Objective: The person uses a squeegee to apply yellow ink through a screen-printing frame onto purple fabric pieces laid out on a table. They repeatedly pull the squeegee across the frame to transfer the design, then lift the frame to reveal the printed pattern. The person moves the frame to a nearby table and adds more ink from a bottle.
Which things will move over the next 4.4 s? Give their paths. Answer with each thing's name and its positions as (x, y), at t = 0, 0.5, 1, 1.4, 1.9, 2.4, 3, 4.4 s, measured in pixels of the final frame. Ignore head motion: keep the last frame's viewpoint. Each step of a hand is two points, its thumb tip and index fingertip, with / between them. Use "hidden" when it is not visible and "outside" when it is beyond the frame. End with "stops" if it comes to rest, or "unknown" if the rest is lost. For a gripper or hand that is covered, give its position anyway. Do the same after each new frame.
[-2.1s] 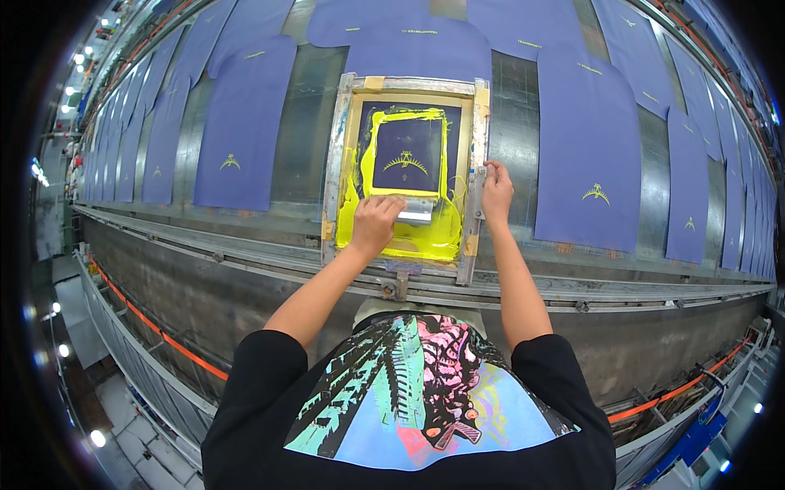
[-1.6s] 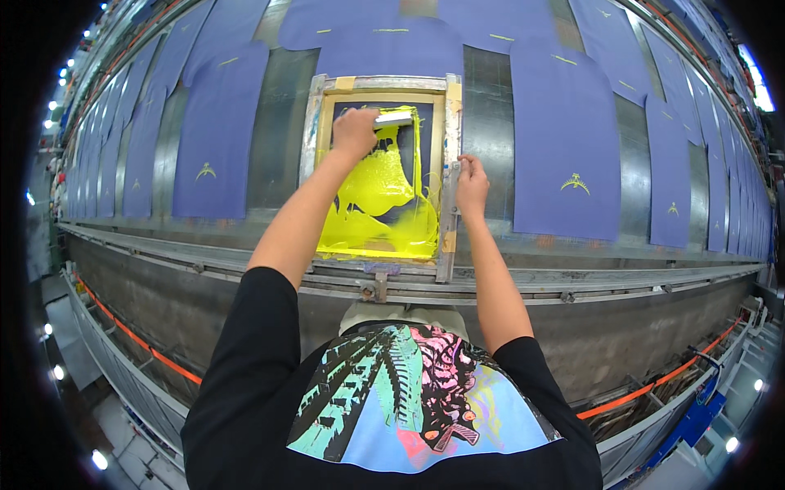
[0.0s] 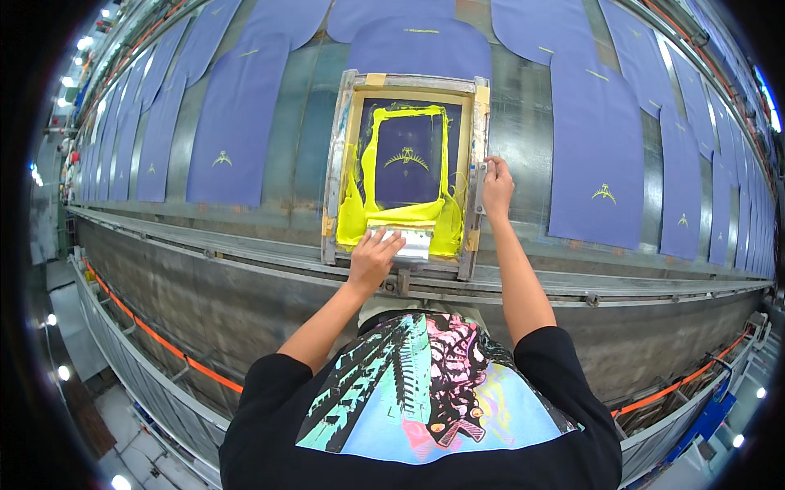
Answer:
screen-printing frame: (407, 169) (401, 168) (404, 172) (409, 170) (399, 178) (425, 172) (389, 157) (406, 156)
metal-handled squeegee: (401, 241) (405, 139) (405, 118) (409, 203) (399, 137) (427, 227) (385, 206) (408, 102)
left hand: (388, 251)/(403, 236) (389, 142)/(401, 135) (387, 128)/(399, 121) (396, 199)/(408, 195) (381, 140)/(393, 136) (410, 234)/(423, 222) (379, 217)/(384, 200) (389, 109)/(398, 108)
right hand: (491, 162)/(486, 161) (485, 160)/(480, 159) (489, 164)/(484, 162) (493, 165)/(488, 164) (479, 167)/(474, 166) (510, 160)/(504, 159) (473, 148)/(470, 148) (491, 149)/(487, 150)

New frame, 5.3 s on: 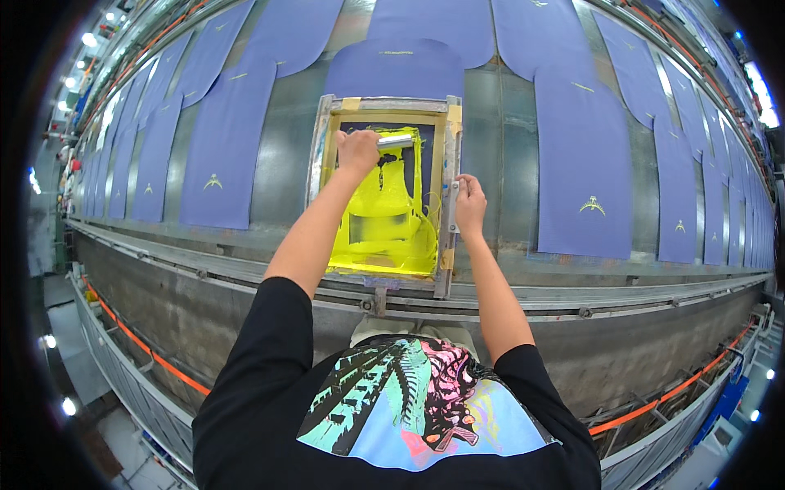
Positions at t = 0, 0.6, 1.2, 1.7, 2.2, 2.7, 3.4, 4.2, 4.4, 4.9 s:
screen-printing frame: (384, 191) (432, 186) (379, 189) (378, 167) (396, 152) (393, 150) (345, 194) (390, 186) (380, 175) (365, 181)
metal-handled squeegee: (388, 142) (438, 229) (379, 248) (375, 159) (394, 182) (394, 131) (347, 160) (395, 235) (375, 224) (361, 194)
left hand: (371, 149)/(382, 147) (426, 239)/(436, 224) (368, 264)/(379, 245) (360, 168)/(373, 156) (377, 179)/(396, 173) (379, 131)/(389, 127) (331, 163)/(343, 158) (383, 246)/(395, 230) (361, 239)/(375, 221) (347, 195)/(361, 187)
right hand: (465, 182)/(460, 181) (502, 171)/(497, 170) (471, 185)/(466, 184) (466, 160)/(462, 160) (476, 151)/(472, 151) (471, 150)/(467, 150) (418, 190)/(415, 190) (473, 186)/(468, 186) (459, 173)/(455, 173) (443, 179)/(440, 178)

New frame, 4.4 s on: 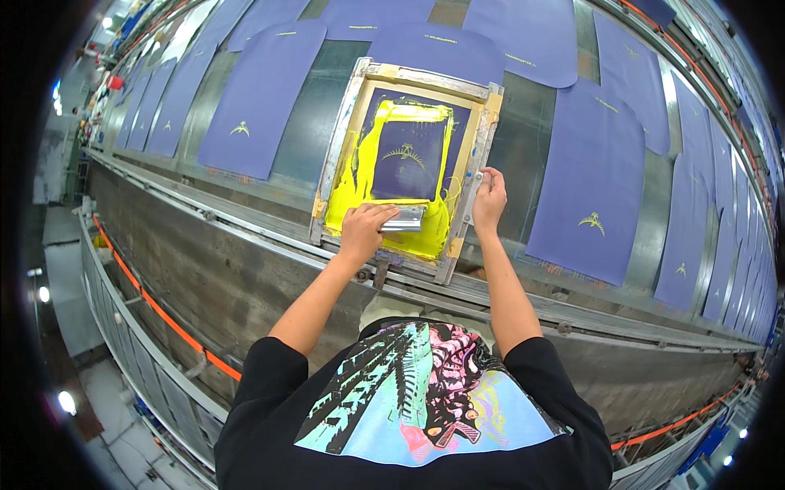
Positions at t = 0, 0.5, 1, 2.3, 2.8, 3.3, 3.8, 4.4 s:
screen-printing frame: (406, 164) (389, 167) (396, 162) (409, 171) (425, 175) (385, 164) (482, 173) (460, 158)
metal-handled squeegee: (396, 216) (384, 181) (393, 188) (417, 140) (419, 229) (377, 216) (452, 251) (464, 127)
left hand: (380, 228)/(397, 213) (369, 180)/(384, 174) (377, 184)/(394, 182) (398, 142)/(413, 140) (405, 240)/(421, 225) (361, 228)/(377, 214) (430, 262)/(453, 248) (444, 130)/(461, 123)
right hand: (487, 174)/(483, 173) (470, 176)/(466, 175) (477, 173)/(473, 172) (496, 184)/(491, 181) (511, 179)/(506, 176) (465, 173)/(460, 169) (554, 177)/(548, 172) (546, 167)/(540, 165)

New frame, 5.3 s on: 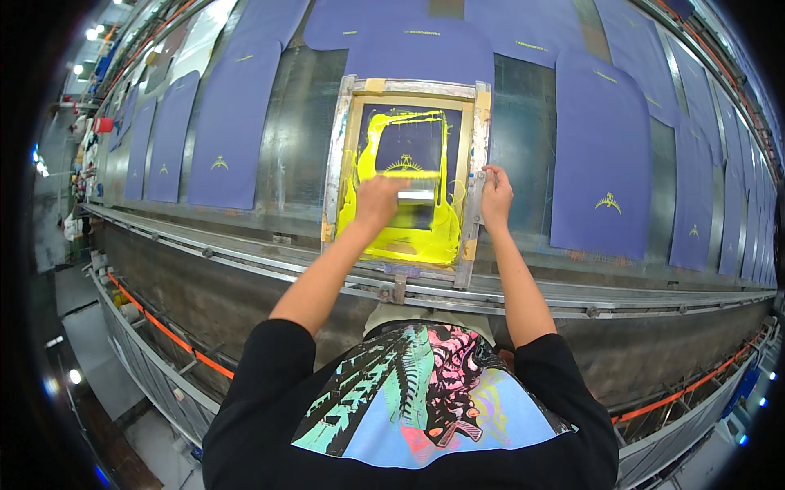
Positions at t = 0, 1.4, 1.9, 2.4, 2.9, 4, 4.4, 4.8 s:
screen-printing frame: (406, 176) (437, 175) (404, 173) (407, 193) (410, 189) (402, 188) (409, 184) (436, 185)
metal-handled squeegee: (407, 190) (442, 224) (397, 223) (404, 202) (411, 200) (402, 129) (411, 186) (438, 237)
left hand: (389, 191)/(405, 185) (431, 233)/(443, 217) (388, 234)/(396, 218) (389, 208)/(400, 199) (397, 201)/(410, 196) (388, 140)/(397, 132) (399, 190)/(413, 184) (426, 242)/(437, 231)
right hand: (488, 171)/(484, 171) (513, 165)/(508, 163) (475, 163)/(470, 162) (483, 185)/(479, 185) (487, 187)/(483, 186) (480, 183)/(476, 182) (485, 180)/(481, 179) (513, 174)/(508, 174)

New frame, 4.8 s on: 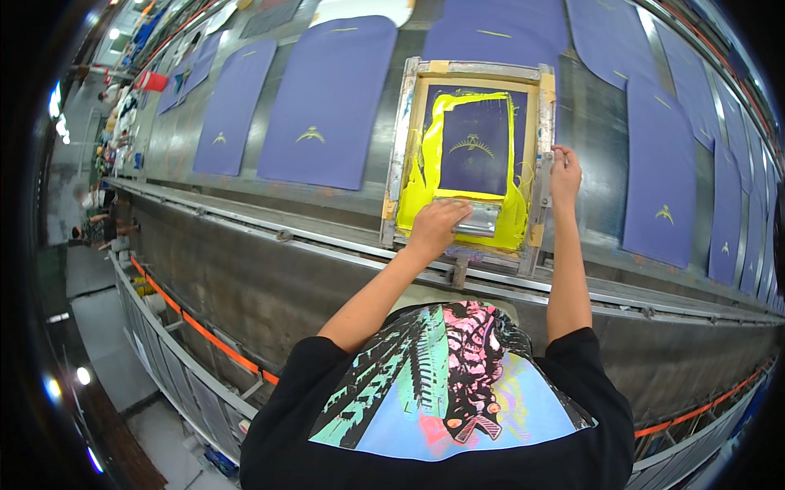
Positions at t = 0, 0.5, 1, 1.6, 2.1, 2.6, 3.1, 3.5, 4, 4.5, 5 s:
screen-printing frame: (470, 159) (449, 180) (455, 180) (455, 172) (454, 173) (452, 176) (459, 190) (452, 193) (438, 194) (428, 183) (427, 174)
metal-handled squeegee: (469, 216) (435, 221) (444, 230) (454, 184) (457, 134) (451, 176) (461, 143) (450, 235) (437, 244) (418, 237) (427, 156)
left hand: (455, 221)/(468, 209) (424, 228)/(436, 217) (432, 233)/(446, 225) (443, 184)/(454, 181) (444, 141)/(452, 133) (440, 179)/(452, 172) (446, 146)/(455, 138) (441, 237)/(454, 230) (426, 254)/(440, 240) (408, 250)/(421, 235) (410, 163)/(422, 154)
right hand: (554, 152)/(549, 152) (502, 184)/(499, 182) (514, 178)/(511, 176) (515, 175)/(512, 174) (515, 175)/(512, 173) (517, 179)/(514, 178) (522, 186)/(518, 184) (520, 194)/(514, 193) (510, 197)/(506, 195) (502, 184)/(499, 183) (495, 171)/(494, 170)

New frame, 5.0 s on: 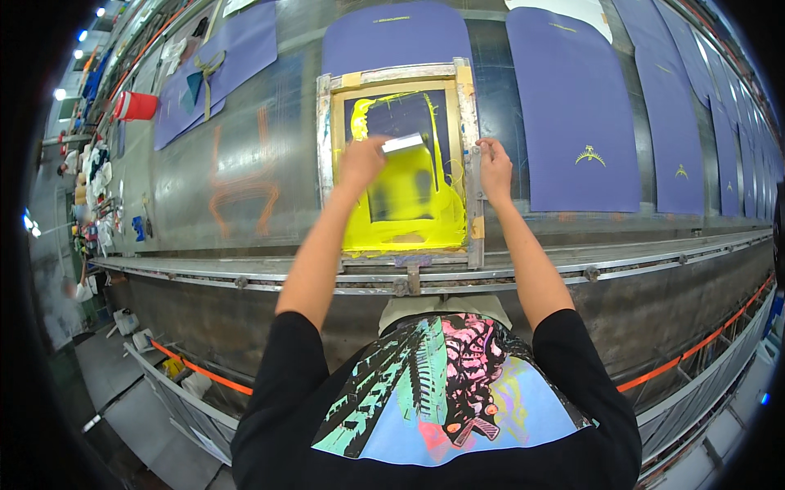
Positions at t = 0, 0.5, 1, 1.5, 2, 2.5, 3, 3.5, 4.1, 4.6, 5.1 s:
screen-printing frame: (400, 165) (406, 155) (400, 160) (409, 156) (413, 156) (410, 172) (414, 184) (419, 199) (433, 199) (431, 193) (423, 198)
metal-handled squeegee: (396, 143) (410, 195) (395, 125) (391, 118) (407, 122) (413, 230) (401, 280) (336, 198) (378, 125) (428, 240) (417, 283)
left hand: (377, 156)/(389, 143) (396, 192)/(411, 184) (380, 134)/(391, 122) (377, 132)/(380, 122) (392, 127)/(402, 117) (400, 235)/(413, 226) (388, 284)/(401, 271) (352, 214)/(341, 221) (383, 147)/(375, 136) (410, 262)/(429, 239) (396, 292)/(416, 278)
right hand: (482, 143)/(479, 142) (490, 139)/(486, 139) (482, 138)/(478, 139) (489, 135)/(485, 135) (494, 135)/(489, 136) (490, 148)/(486, 147) (492, 160)/(487, 156) (508, 175)/(501, 171) (519, 175)/(512, 171) (513, 171)/(506, 168) (505, 175)/(498, 171)

